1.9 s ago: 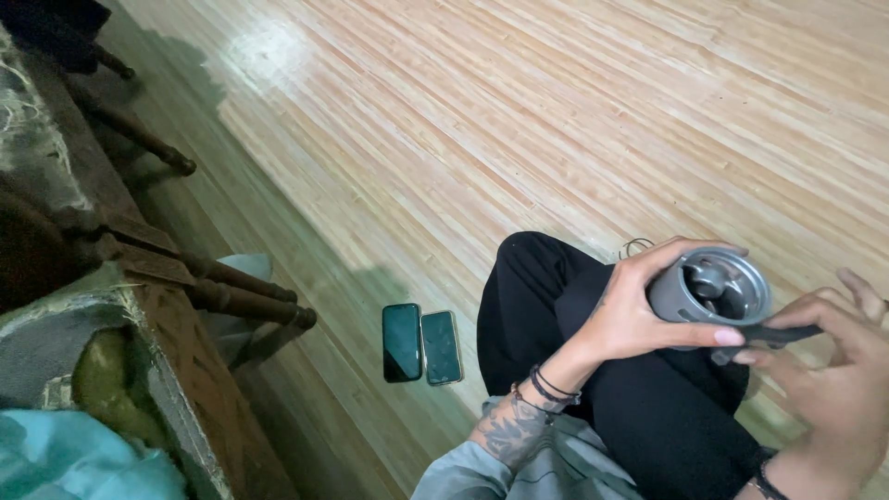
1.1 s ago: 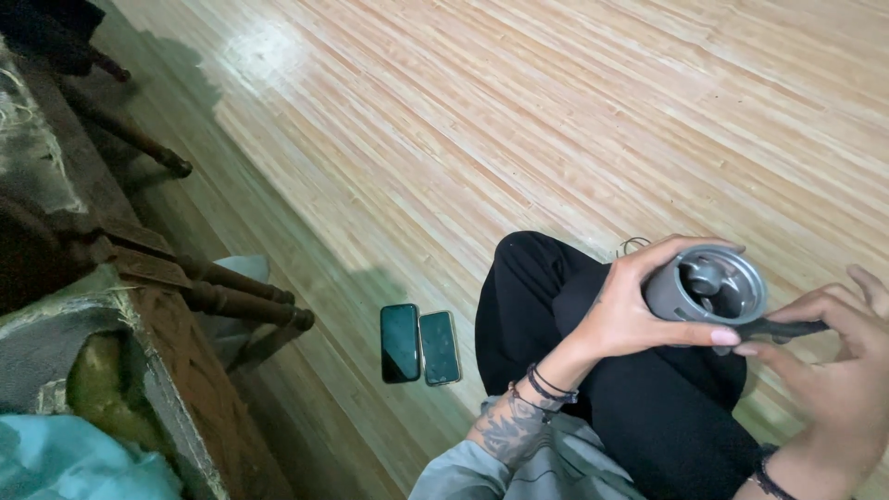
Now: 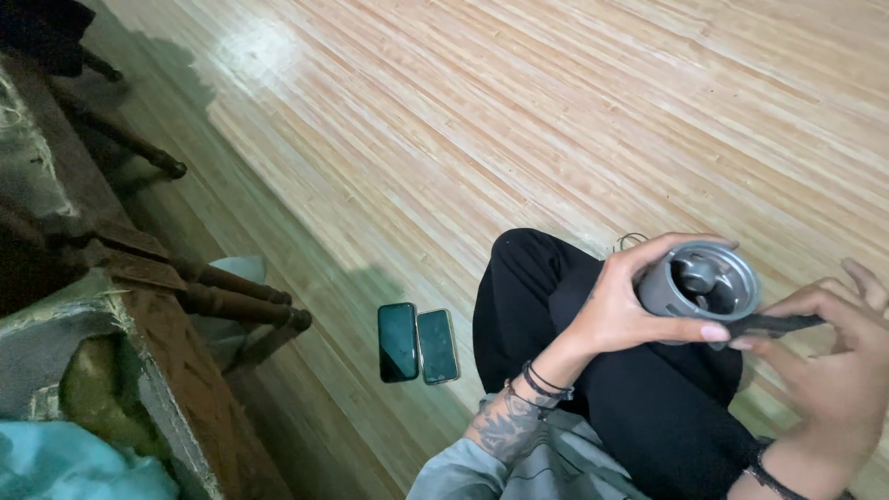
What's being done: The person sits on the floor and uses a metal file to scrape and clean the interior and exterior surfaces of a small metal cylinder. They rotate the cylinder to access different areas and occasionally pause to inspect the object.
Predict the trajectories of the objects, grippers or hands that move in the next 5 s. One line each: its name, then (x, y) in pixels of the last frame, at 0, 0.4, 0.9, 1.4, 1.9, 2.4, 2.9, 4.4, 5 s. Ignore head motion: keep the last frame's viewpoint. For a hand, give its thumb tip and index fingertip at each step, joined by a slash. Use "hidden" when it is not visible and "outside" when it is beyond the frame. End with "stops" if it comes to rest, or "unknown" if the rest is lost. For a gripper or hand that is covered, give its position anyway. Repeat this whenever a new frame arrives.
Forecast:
grey metal piston cylinder: (699, 286) (699, 287) (705, 288) (705, 289) (704, 292) (660, 271) (674, 274) (668, 291) (683, 290)
dark bent file tool: (795, 322) (796, 325) (772, 339) (787, 329) (828, 319) (834, 337) (832, 353) (811, 348) (862, 351)
left hand: (726, 337)/(727, 250) (727, 338)/(729, 250) (736, 343)/(735, 251) (737, 341)/(735, 251) (725, 337)/(727, 248) (626, 247)/(683, 214) (661, 254)/(694, 217) (686, 319)/(717, 274) (702, 329)/(708, 262)
right hand: (717, 345)/(760, 330) (713, 349)/(761, 333) (699, 363)/(753, 338) (715, 348)/(765, 325) (773, 314)/(810, 308) (851, 349)/(846, 326) (846, 361)/(832, 337) (704, 346)/(718, 334) (740, 344)/(752, 337)

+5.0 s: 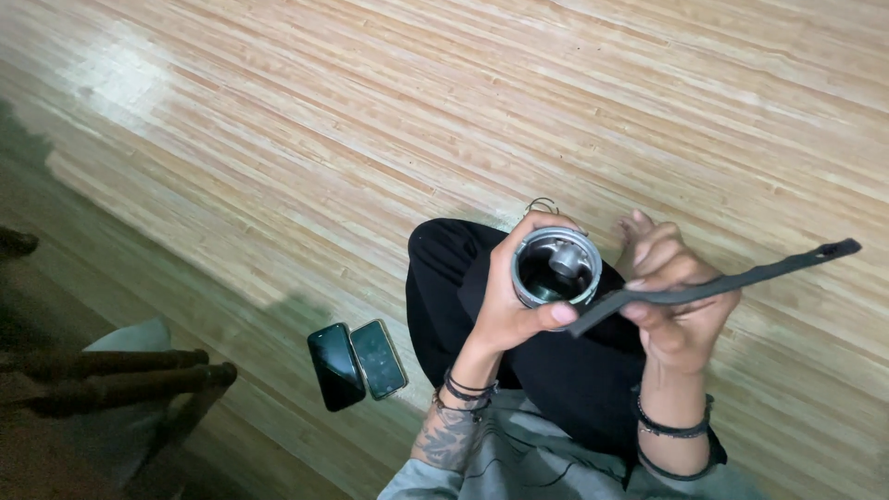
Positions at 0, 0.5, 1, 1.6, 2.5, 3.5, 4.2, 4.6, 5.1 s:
grey metal piston cylinder: (556, 271) (560, 270) (566, 285) (554, 298) (553, 291) (511, 253) (552, 244) (575, 258) (572, 254)
dark bent file tool: (714, 287) (717, 295) (725, 290) (729, 263) (699, 283) (663, 314) (658, 274) (654, 286) (632, 299)
left hand: (574, 309)/(575, 235) (570, 309)/(577, 235) (567, 290)/(590, 242) (538, 301)/(598, 270) (530, 270)/(571, 243) (437, 219)/(508, 208) (552, 251)/(550, 187) (591, 272)/(588, 203) (582, 254)/(582, 201)
right hand: (620, 306)/(629, 295) (618, 310)/(630, 297) (629, 316)/(637, 297) (664, 280)/(663, 271) (604, 326)/(610, 304) (636, 302)/(639, 267) (641, 283)/(638, 266) (616, 293)/(625, 278) (598, 304)/(613, 289)

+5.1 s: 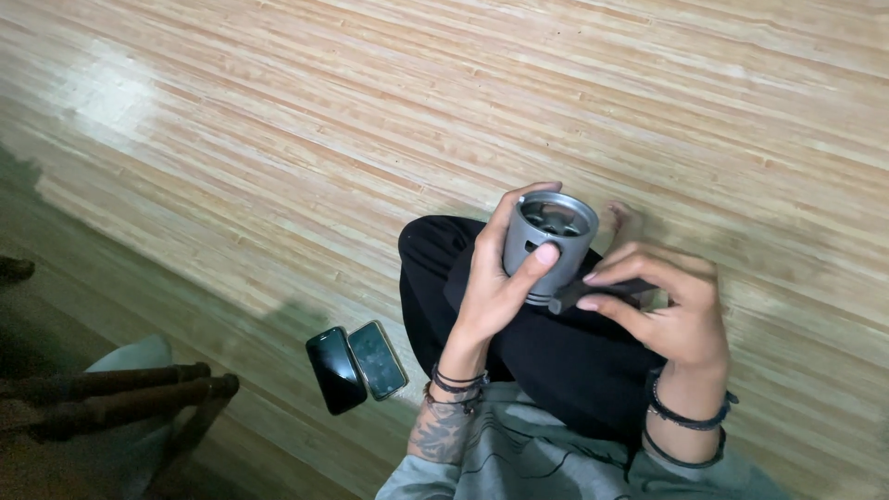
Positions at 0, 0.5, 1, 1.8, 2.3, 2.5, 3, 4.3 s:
grey metal piston cylinder: (549, 247) (549, 246) (546, 244) (550, 263) (527, 247) (537, 207) (540, 202) (532, 243)
dark bent file tool: (614, 287) (631, 272) (623, 261) (620, 289) (666, 226) (707, 228) (659, 239) (655, 262)
left hand: (556, 247)/(556, 192) (532, 232)/(543, 181) (537, 238)/(540, 183) (580, 269)/(570, 216) (497, 216)/(532, 192) (497, 211)/(505, 180) (488, 206)/(517, 181) (492, 210)/(524, 191)
right hand: (580, 295)/(595, 279) (590, 274)/(603, 255) (596, 269)/(610, 253) (600, 296)/(610, 277) (683, 228)/(674, 217) (697, 245)/(692, 193) (689, 252)/(665, 221) (666, 264)/(645, 260)

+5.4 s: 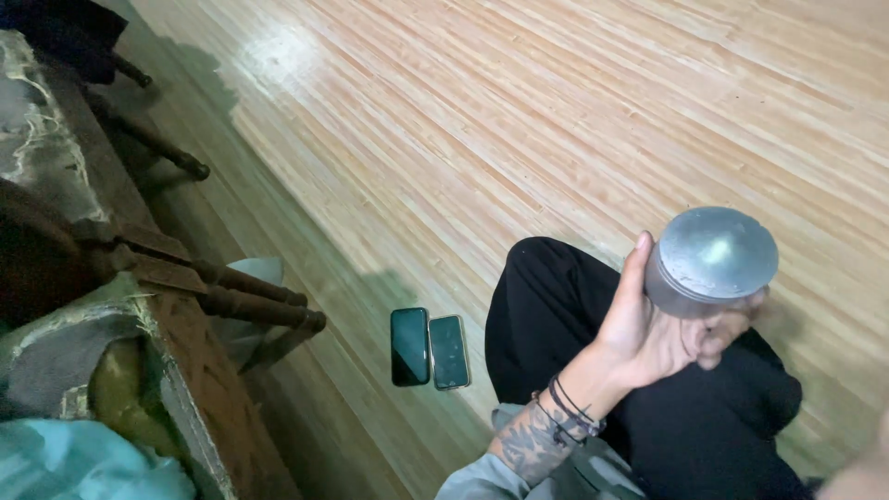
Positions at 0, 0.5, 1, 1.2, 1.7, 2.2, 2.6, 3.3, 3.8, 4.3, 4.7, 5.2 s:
grey metal piston cylinder: (710, 262) (648, 289) (655, 292) (729, 305) (795, 252) (800, 234) (806, 234) (798, 232) (731, 246) (654, 256) (635, 277) (613, 271)
dark bent file tool: hidden hidden outside outside outside outside outside outside outside (799, 239) (738, 241) (693, 265)
left hand: (648, 236)/(756, 261) (638, 307)/(643, 255) (624, 275)/(660, 260) (720, 289)/(721, 263) (796, 236)/(774, 207) (823, 229)/(777, 204) (839, 229)/(777, 204) (834, 229)/(771, 201) (734, 226)/(717, 209) (642, 217)/(645, 236) (661, 287)/(635, 255) (609, 244)/(597, 261)

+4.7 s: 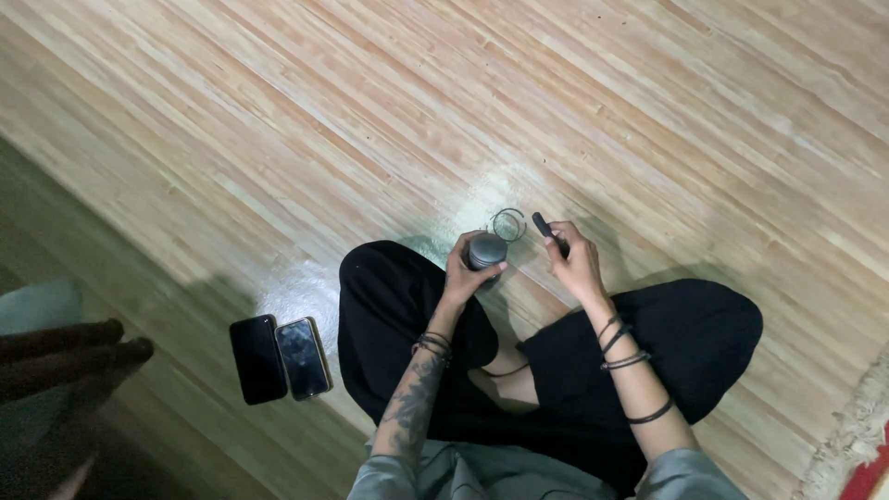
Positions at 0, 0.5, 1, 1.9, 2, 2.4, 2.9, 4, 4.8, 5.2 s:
grey metal piston cylinder: (485, 256) (464, 249) (483, 250) (472, 251) (468, 253) (473, 263) (494, 334) (515, 349) (460, 360) (460, 361)
dark bent file tool: (558, 242) (524, 253) (542, 241) (554, 246) (541, 256) stops
thin metal piston ring: (506, 225) (506, 225) (515, 242) (511, 253) (509, 254) (517, 256) (511, 319) (520, 331) (471, 330) (466, 331)
thin metal piston ring: (511, 222) (511, 222) (516, 236) (515, 253) stops
left hand: (509, 266)/(485, 229) (454, 224)/(452, 234) (490, 240)/(470, 225) (464, 234)/(462, 239) (455, 220)/(454, 235) (456, 225)/(457, 232) (503, 340)/(505, 280) (505, 349)/(513, 292) (453, 374)/(437, 310) (423, 365)/(428, 312)
right hand: (549, 240)/(548, 229) (503, 254)/(508, 238) (525, 242)/(530, 238) (515, 255)/(535, 217) (500, 268)/(520, 229) (508, 253)/(524, 222) (513, 356)/(505, 285) (548, 366)/(558, 342) (510, 361)/(501, 345) (504, 359)/(511, 324)

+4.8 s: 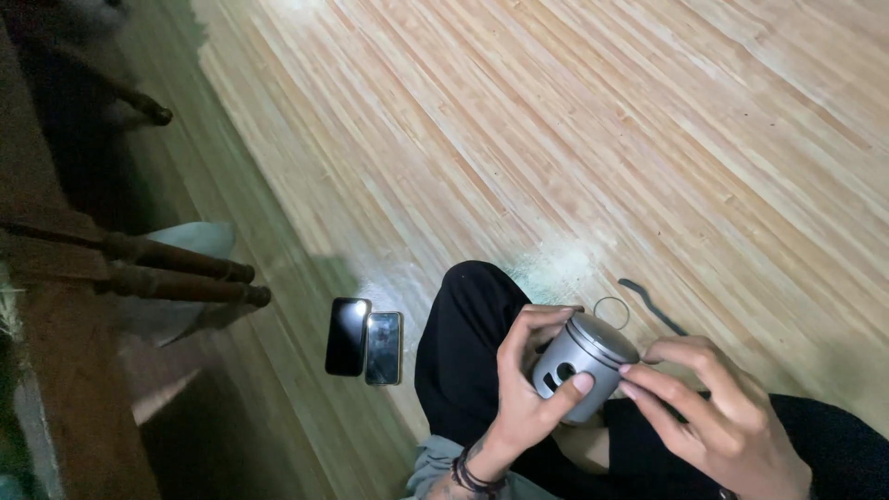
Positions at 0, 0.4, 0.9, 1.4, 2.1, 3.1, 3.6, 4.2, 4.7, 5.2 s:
grey metal piston cylinder: (583, 367) (588, 365) (578, 358) (583, 362) (540, 347) (571, 370) (604, 400) (611, 400) (609, 394) (593, 361)
thin metal piston ring: (601, 343) (601, 340) (594, 334) (598, 336) (545, 326) (584, 370) (629, 409) (632, 403) (630, 394) (606, 360)
thin metal piston ring: (611, 312) (611, 312) (611, 312) (611, 312) (611, 315) (649, 330) (639, 394) (642, 398) (639, 390) (620, 358)
left hand: (586, 370)/(573, 317) (564, 351)/(566, 316) (536, 337)/(557, 314) (538, 345)/(558, 318) (517, 320)/(564, 304) (611, 426)/(581, 324) (652, 475)/(626, 362) (658, 450)/(626, 361) (655, 440)/(630, 344) (630, 406)/(590, 329)
right hand: (625, 387)/(625, 366) (630, 377)/(642, 349) (574, 401)/(629, 354) (545, 405)/(625, 370) (616, 332)/(603, 297) (663, 358)/(646, 287) (639, 442)/(642, 346) (639, 441)/(633, 350) (636, 438)/(625, 349) (652, 371)/(645, 364)

